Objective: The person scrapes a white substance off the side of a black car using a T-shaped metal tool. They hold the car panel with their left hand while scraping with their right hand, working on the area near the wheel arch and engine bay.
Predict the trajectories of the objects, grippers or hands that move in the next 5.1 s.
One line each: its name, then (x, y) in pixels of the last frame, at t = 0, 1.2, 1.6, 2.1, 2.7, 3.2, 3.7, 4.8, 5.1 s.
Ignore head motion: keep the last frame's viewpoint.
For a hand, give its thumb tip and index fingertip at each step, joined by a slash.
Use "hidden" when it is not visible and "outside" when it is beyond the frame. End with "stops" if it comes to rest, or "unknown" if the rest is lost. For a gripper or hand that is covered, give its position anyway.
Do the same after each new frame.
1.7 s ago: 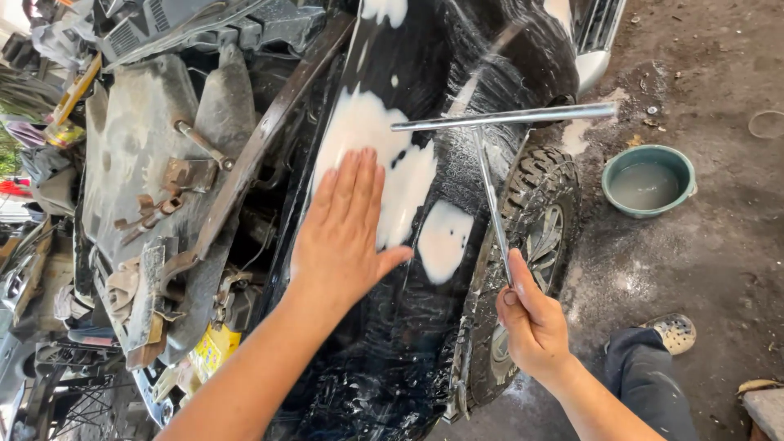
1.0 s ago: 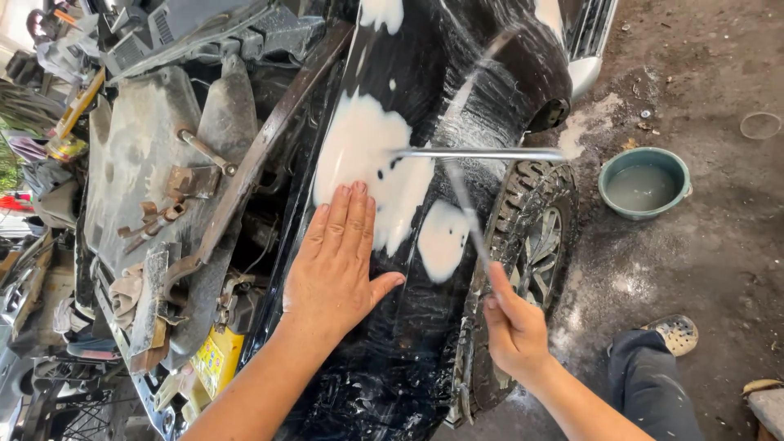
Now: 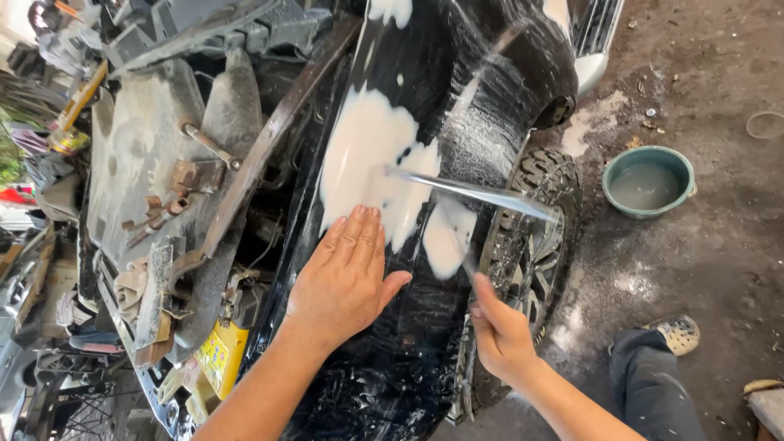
T-shaped metal wrench: (441, 192) (542, 128) (551, 131) (536, 143) (561, 136) (541, 141) (482, 170) (441, 204) (447, 195)
left hand: (405, 273)/(374, 224) (422, 298)/(407, 211) (423, 209)/(397, 115) (424, 309)/(404, 224) (464, 183)/(442, 97) (419, 276)/(398, 195) (402, 308)/(376, 229) (398, 313)/(368, 233) (399, 315)/(366, 234)
right hand: (483, 311)/(493, 277) (551, 301)/(565, 257) (557, 303)/(575, 256) (552, 305)/(565, 262) (559, 307)/(577, 261) (543, 317)/(560, 269) (520, 327)/(528, 282) (496, 323)/(501, 297) (485, 316)/(497, 281)

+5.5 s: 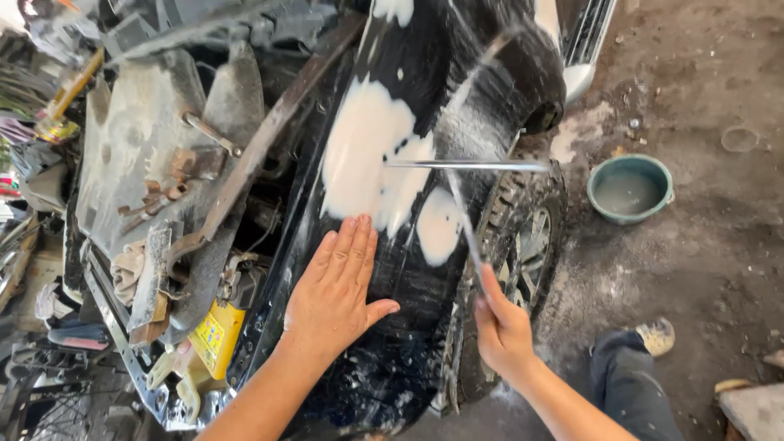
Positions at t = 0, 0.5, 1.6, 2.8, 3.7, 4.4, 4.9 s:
T-shaped metal wrench: (452, 174) (478, 192) (490, 170) (484, 188) (515, 140) (514, 150) (498, 150)
right hand: (481, 311)/(489, 276) (470, 303)/(489, 271) (475, 300)/(491, 264) (469, 306)/(480, 273) (476, 278)/(491, 242) (474, 290)/(489, 254) (469, 290)/(481, 256)

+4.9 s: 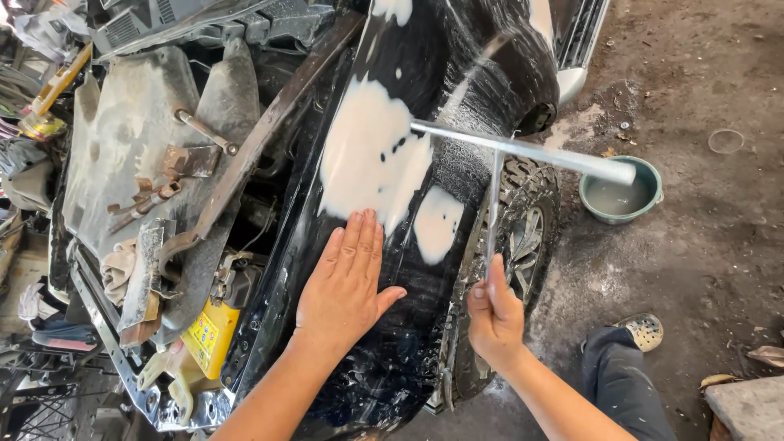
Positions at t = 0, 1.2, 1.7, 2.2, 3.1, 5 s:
T-shaped metal wrench: (500, 152) (462, 139) (461, 127) (552, 178) (646, 196) hidden
left hand: (405, 292)/(375, 225) (403, 290)/(374, 224) (401, 289)/(372, 223) (407, 252)/(377, 175) (461, 382)/(456, 330) unknown
right hand: (471, 290)/(483, 255) (472, 284)/(483, 245) (468, 277)/(480, 238) (557, 330)/(570, 286) (640, 332)/(642, 307) unknown

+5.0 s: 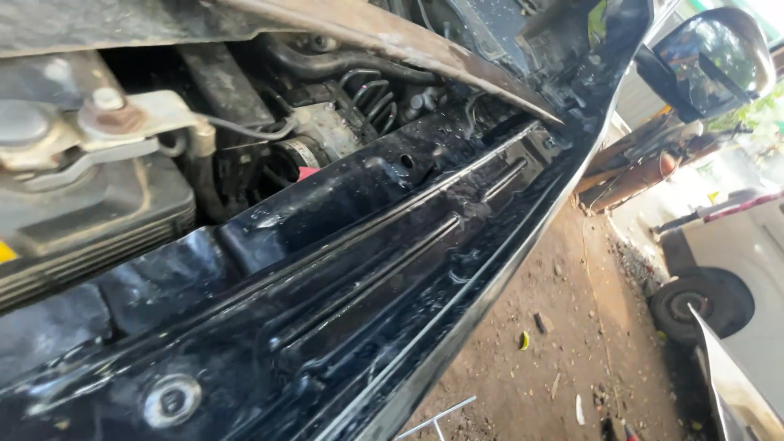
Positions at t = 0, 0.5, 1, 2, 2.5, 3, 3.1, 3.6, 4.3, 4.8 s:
T-shaped metal wrench: hidden hidden (439, 408) (531, 282) (481, 246) (485, 236) (492, 230) (468, 231) (416, 296) (414, 304)

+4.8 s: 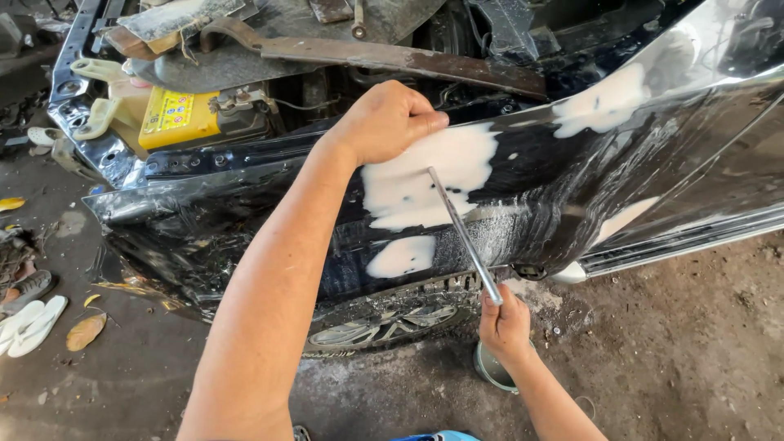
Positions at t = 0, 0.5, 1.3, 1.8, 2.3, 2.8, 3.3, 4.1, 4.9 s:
T-shaped metal wrench: (467, 239) (494, 263) (539, 306) (478, 226) (522, 250) (468, 236) (500, 307) (487, 221) (454, 246)
left hand: (446, 125)/(433, 130) (446, 106)/(435, 124) (439, 98)/(430, 121) (434, 98)/(426, 119) (432, 96)/(425, 117) (433, 98)/(425, 118) (434, 97)/(425, 119) (429, 98)/(422, 119) (428, 99)/(421, 119)
right hand: (490, 295)/(487, 299) (499, 314)/(496, 306) (498, 318)/(490, 311) (486, 292)/(484, 294) (496, 305)/(496, 300) (482, 292)/(478, 294) (484, 306)/(483, 299) (488, 289)/(487, 295) (477, 287)/(474, 286)

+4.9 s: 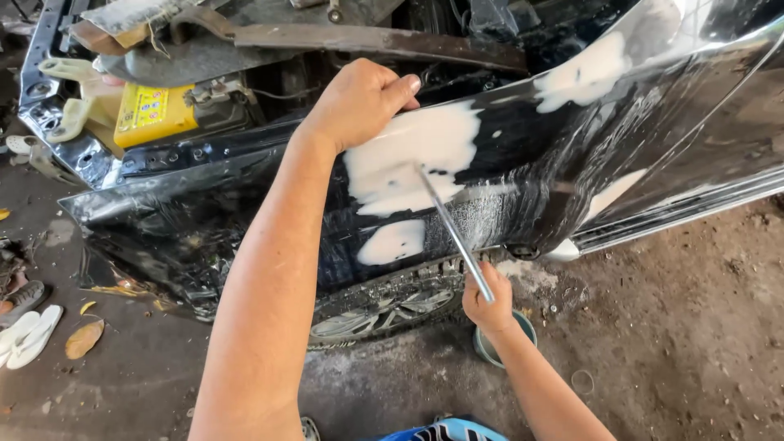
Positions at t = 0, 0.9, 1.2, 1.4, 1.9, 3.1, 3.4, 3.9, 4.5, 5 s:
T-shaped metal wrench: (453, 233) (654, 213) (609, 199) (614, 231) (468, 238) (460, 240) (461, 230) (580, 215) (578, 227) (505, 262)
left hand: (416, 83)/(411, 105) (436, 223)/(467, 147) (398, 231)/(436, 163) (385, 239)/(419, 169) (384, 264)/(410, 197) (381, 255)/(405, 196) (380, 253)/(404, 194) (352, 248)/(373, 181) (435, 227)/(488, 154) (326, 258)/(366, 184)
right hand: (478, 273)/(476, 272) (566, 314)/(546, 299) (557, 310)/(534, 297) (557, 320)/(534, 316) (484, 287)/(481, 295) (474, 279)/(471, 282) (477, 277)/(474, 279) (539, 298)/(523, 305) (523, 319)/(503, 321) (457, 353)/(436, 349)

